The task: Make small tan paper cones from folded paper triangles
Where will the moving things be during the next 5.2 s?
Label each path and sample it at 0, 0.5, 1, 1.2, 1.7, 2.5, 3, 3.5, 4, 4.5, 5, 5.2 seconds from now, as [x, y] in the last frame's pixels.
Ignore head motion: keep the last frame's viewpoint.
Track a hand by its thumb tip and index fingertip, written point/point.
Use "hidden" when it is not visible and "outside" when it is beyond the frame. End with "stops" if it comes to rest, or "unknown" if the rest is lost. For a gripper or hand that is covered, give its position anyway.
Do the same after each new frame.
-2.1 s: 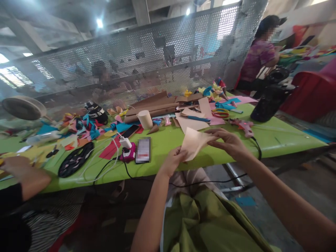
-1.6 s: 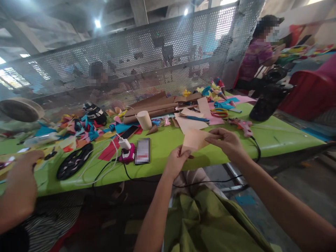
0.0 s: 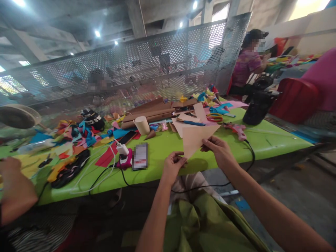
tan folded paper: [195, 137] [197, 134] [190, 132] [188, 125] [179, 119] [182, 121] [186, 124] [186, 125] [186, 124] [187, 121] stops
left hand: [188, 157]/[184, 155] [192, 157]/[191, 145] [183, 142]/[185, 142] [182, 135]/[183, 136] [173, 124]/[174, 126] [174, 125]/[175, 129] [176, 128]/[178, 129] [177, 127]/[179, 129] [178, 128]/[180, 126] [183, 129]/[182, 122] stops
right hand: [202, 140]/[202, 143] [199, 139]/[202, 143] [194, 134]/[195, 132] [189, 129]/[192, 131] [184, 115]/[186, 117] [183, 121]/[185, 124] [181, 122]/[181, 125] [181, 123]/[182, 126] [178, 125]/[180, 128] [183, 122]/[183, 125] [178, 129]/[179, 128] [180, 129]/[180, 128]

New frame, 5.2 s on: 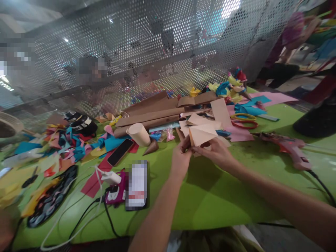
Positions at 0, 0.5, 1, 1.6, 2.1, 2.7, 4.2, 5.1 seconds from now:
tan folded paper: [202, 134] [202, 131] [203, 132] [205, 132] [206, 132] [206, 133] [203, 136] [201, 146]
left hand: [197, 149]/[194, 133] [198, 146]/[195, 134] [198, 146]/[195, 133] [198, 149]/[197, 133] [197, 149]/[198, 133] [197, 151]/[199, 134] [188, 151]/[190, 136] [184, 153]/[185, 133]
right hand: [194, 148]/[194, 142] [198, 137]/[200, 143] [195, 144]/[196, 144] [193, 145]/[197, 146] [193, 144]/[198, 147] [192, 144]/[198, 147] [207, 131]/[206, 131] [197, 148]/[198, 142]

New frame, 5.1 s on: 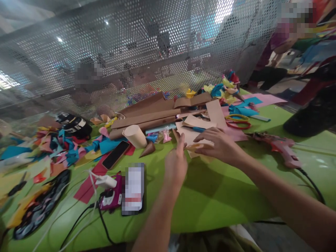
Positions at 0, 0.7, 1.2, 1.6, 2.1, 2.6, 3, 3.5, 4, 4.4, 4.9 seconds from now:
tan folded paper: [197, 147] [200, 147] [201, 147] [200, 147] [200, 146] [203, 152] [204, 154] [205, 156] [206, 158] [206, 158] [207, 153]
left hand: [180, 154]/[181, 135] [184, 149]/[187, 142] [187, 146]/[185, 145] [186, 148]/[186, 144] [187, 146]/[186, 143] [186, 147]/[191, 145] [189, 147]/[193, 146] [189, 148]/[194, 148] [190, 147]/[195, 149] [192, 147]/[195, 150] [187, 143]/[191, 143]
right hand: [193, 149]/[194, 144] [197, 140]/[200, 142] [198, 139]/[202, 141] [198, 139]/[202, 141] [199, 138]/[202, 141] [196, 141]/[194, 145] [192, 144]/[195, 148] [192, 144]/[196, 148] [191, 144]/[197, 149] [192, 145]/[196, 149] [195, 143]/[199, 147]

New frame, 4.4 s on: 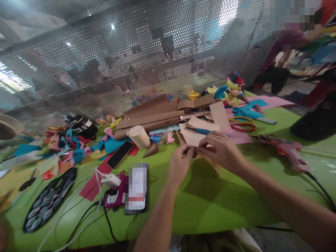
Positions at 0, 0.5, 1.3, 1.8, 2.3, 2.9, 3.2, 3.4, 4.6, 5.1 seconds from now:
tan folded paper: [210, 160] [211, 155] [209, 156] [204, 154] [203, 144] [200, 145] [210, 154] [212, 153] [205, 157] [204, 160]
left hand: [195, 148]/[199, 151] [191, 145]/[194, 144] [195, 148]/[196, 148] [194, 149]/[196, 150] [190, 145]/[193, 145] [184, 140]/[188, 145] [195, 146]/[199, 151] [194, 146]/[198, 151] [189, 152]/[195, 153] [191, 152]/[194, 154]
right hand: [195, 146]/[200, 151] [199, 144]/[202, 148] [199, 145]/[201, 148] [198, 146]/[200, 147] [207, 136]/[205, 135] [211, 140]/[207, 128] [206, 144]/[205, 141] [207, 143]/[207, 141] [201, 145]/[199, 149] [200, 147]/[199, 149]

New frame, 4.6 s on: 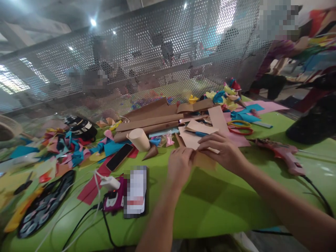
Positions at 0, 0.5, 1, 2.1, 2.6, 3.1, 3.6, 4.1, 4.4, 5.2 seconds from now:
tan folded paper: [204, 160] [204, 162] [204, 161] [197, 145] [199, 145] [196, 144] [200, 143] [201, 146] [202, 147] [195, 140]
left hand: [189, 154]/[194, 155] [191, 155]/[193, 157] [193, 154]/[194, 156] [182, 145]/[186, 146] [183, 144]/[187, 145] [184, 145]/[188, 141] [185, 146]/[189, 141] [188, 148]/[192, 141] [190, 149]/[194, 141] [186, 148]/[189, 140]
right hand: [200, 148]/[198, 152] [199, 150]/[198, 152] [200, 149]/[201, 148] [205, 139]/[203, 130] [197, 149]/[195, 139] [199, 145]/[195, 137] [205, 139]/[205, 136] [201, 143]/[200, 145] [200, 144]/[199, 146] [195, 148]/[192, 141]

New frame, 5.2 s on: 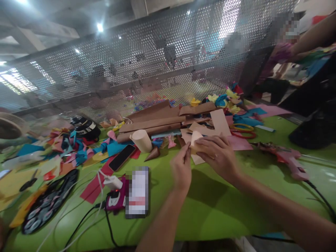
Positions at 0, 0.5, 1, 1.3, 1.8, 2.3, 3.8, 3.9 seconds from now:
tan folded paper: [197, 142] [196, 145] [200, 152] [200, 153] [201, 154] [200, 153] [191, 153] [192, 154]
left hand: [188, 150]/[191, 142] [190, 150]/[192, 142] [192, 150]/[197, 145] [194, 151]/[199, 145] [194, 152]/[199, 145] [194, 152]/[198, 145] [184, 144]/[183, 146] [185, 145]/[183, 147]
right hand: [197, 150]/[195, 143] [198, 151]/[194, 148] [199, 149]/[195, 149] [199, 149]/[196, 151] [199, 150]/[197, 151] [199, 150]/[195, 150] [204, 143]/[201, 143] [203, 144]/[202, 148]

